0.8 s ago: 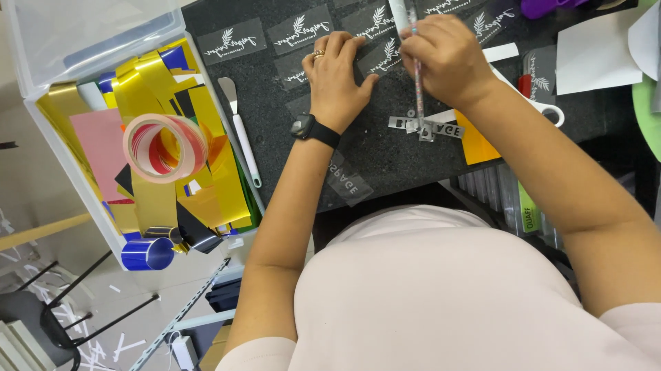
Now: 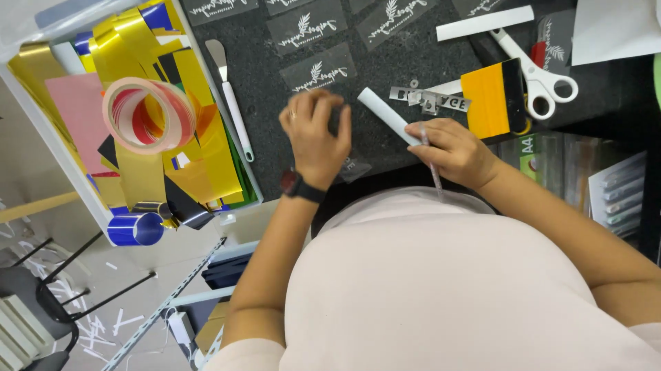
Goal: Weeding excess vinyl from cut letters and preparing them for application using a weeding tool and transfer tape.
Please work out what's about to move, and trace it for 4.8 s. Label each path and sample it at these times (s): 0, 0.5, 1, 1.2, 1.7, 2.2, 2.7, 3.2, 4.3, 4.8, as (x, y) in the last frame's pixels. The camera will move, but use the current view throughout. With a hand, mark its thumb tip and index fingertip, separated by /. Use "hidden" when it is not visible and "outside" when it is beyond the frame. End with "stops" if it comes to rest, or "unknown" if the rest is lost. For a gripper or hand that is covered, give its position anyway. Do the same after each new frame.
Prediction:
patterned weeding pen: (431, 163) (427, 167) (413, 140) (429, 127) (448, 99) (449, 74) (492, 59) (453, 92) (403, 124) (455, 100)
plain grey vinyl strip: (390, 116) (360, 137) (356, 137) (359, 142) stops
vinyl scrap strip with letter cutouts: (430, 100) (430, 100) (430, 100) (430, 100) (395, 95) (389, 77) (412, 85) (406, 90) (363, 93) (393, 114)
left hand: (346, 108)/(341, 104) (373, 148)/(371, 127) (375, 151)/(367, 122) (378, 160)/(374, 133) (381, 160)/(375, 133) (374, 141)/(374, 122) (381, 91)/(385, 90) (372, 86)/(382, 78) (376, 116)/(377, 115) (402, 163)/(410, 147)
right hand: (411, 146)/(412, 149) (398, 163)/(401, 148) (382, 132)/(386, 122) (404, 104)/(391, 95) (406, 90)/(404, 86) (415, 64)/(404, 58) (474, 41)/(460, 39) (429, 78)/(422, 70) (385, 106)/(374, 103) (434, 67)/(433, 74)

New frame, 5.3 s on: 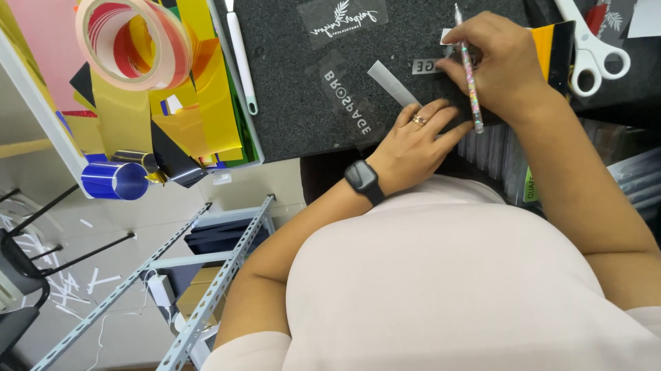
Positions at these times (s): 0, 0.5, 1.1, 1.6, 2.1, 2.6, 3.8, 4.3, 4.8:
patterned weeding pen: (469, 69) (509, 52) (443, 77) (431, 69) stops
plain grey vinyl strip: (397, 89) (397, 89) (397, 89) (397, 92) (388, 98) (388, 98) (388, 98) (404, 90) (405, 92)
vinyl scrap strip with letter cutouts: (436, 66) (456, 59) stops
clear BROSPAGE transfer tape: (347, 101) (347, 101) (347, 101) (348, 104) (342, 107) (349, 95) (345, 94) (333, 97) (338, 95)
left hand: (447, 137)/(470, 124) (329, 102)/(335, 94) (323, 96)/(320, 74) (334, 99)/(320, 72) (324, 101)/(290, 74) (343, 100)/(288, 70) (333, 102)/(300, 81) (316, 90)/(310, 88) (305, 87)/(307, 87)
right hand: (437, 62)/(449, 40) (490, 22)/(490, 11) (452, 97)/(480, 100) (415, 130)/(421, 129) (379, 134)/(381, 125) (366, 99)/(369, 99) (438, 33)/(430, 40) (423, 117)/(426, 111) (427, 120)/(428, 111)

